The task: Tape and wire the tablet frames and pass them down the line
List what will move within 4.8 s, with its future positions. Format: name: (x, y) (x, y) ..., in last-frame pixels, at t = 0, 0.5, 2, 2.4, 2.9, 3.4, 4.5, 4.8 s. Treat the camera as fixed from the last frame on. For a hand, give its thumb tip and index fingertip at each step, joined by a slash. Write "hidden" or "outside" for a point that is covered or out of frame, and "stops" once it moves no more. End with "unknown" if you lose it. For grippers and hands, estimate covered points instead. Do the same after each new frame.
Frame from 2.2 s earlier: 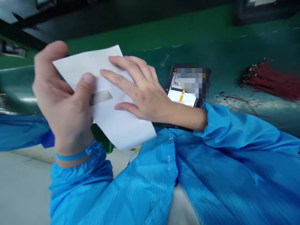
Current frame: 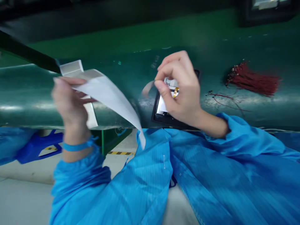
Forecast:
white tape backing sheet: (112, 97) (121, 93) stops
gray tape strip: (148, 88) (184, 96) (172, 110) (179, 108) (176, 108) (179, 108) stops
left hand: (71, 78)/(84, 83) (148, 107)/(139, 112) (169, 119)/(174, 112) (168, 119)/(175, 111) unknown
right hand: (157, 81)/(157, 87) (189, 95)/(190, 98) (181, 111)/(179, 111) (179, 108)/(180, 107) (180, 113)/(175, 112) (182, 119)/(176, 116) (185, 118)/(181, 117) (186, 118)/(181, 117)

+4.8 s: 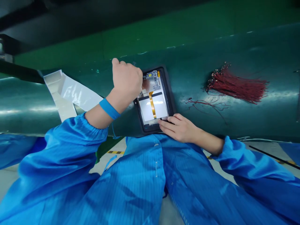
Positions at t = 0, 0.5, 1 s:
left hand: (145, 77)/(136, 81) (87, 66)/(83, 69) (88, 77)/(83, 77)

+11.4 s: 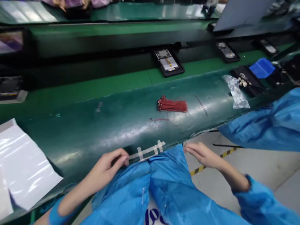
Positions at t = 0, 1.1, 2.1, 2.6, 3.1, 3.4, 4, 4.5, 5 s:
open black tablet frame: (9, 88) (9, 88) outside (44, 96) (93, 113) (105, 132) (111, 127) (99, 132) (118, 125)
left hand: (129, 157)/(129, 161) (130, 145)/(128, 141) (28, 89)/(25, 94) unknown
right hand: (181, 150)/(180, 156) (134, 144)/(136, 148) (99, 121)/(101, 121) (92, 112)/(94, 107) (120, 97)/(122, 104) (140, 125)/(148, 127) (125, 157)/(128, 160) (114, 101)/(113, 105) (136, 116)/(135, 119)

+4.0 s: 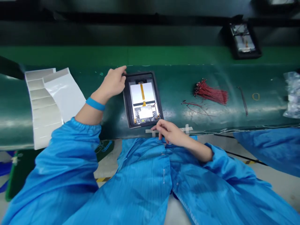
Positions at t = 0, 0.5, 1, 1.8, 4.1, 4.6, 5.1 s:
white tape backing sheet: (67, 95) (67, 95) (67, 95) (67, 95) (67, 95) (39, 120) outside
open black tablet frame: (143, 99) (139, 98) (152, 99) stops
gray tape strip: hidden hidden hidden hidden (69, 84) (69, 115) (70, 158)
left hand: (125, 77)/(127, 68) (143, 130)/(136, 137) (139, 113)/(134, 118) (154, 116)/(156, 114) (84, 113)/(65, 103) unknown
right hand: (156, 129)/(158, 132) (157, 71)/(155, 76) (176, 93)/(174, 95) (163, 115)/(166, 117) (96, 104)/(103, 101) unknown

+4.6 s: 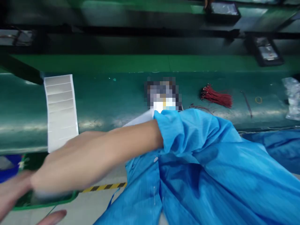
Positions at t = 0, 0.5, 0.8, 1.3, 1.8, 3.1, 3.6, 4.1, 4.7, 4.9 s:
white tape backing sheet: (82, 131) (40, 157) (93, 159) (127, 144) (135, 142) (135, 137) (123, 122) (112, 110) stops
gray tape strip: (90, 117) (93, 157) (107, 158) (130, 138) (129, 133) (135, 126) (159, 101) (167, 118) (163, 119) (163, 119)

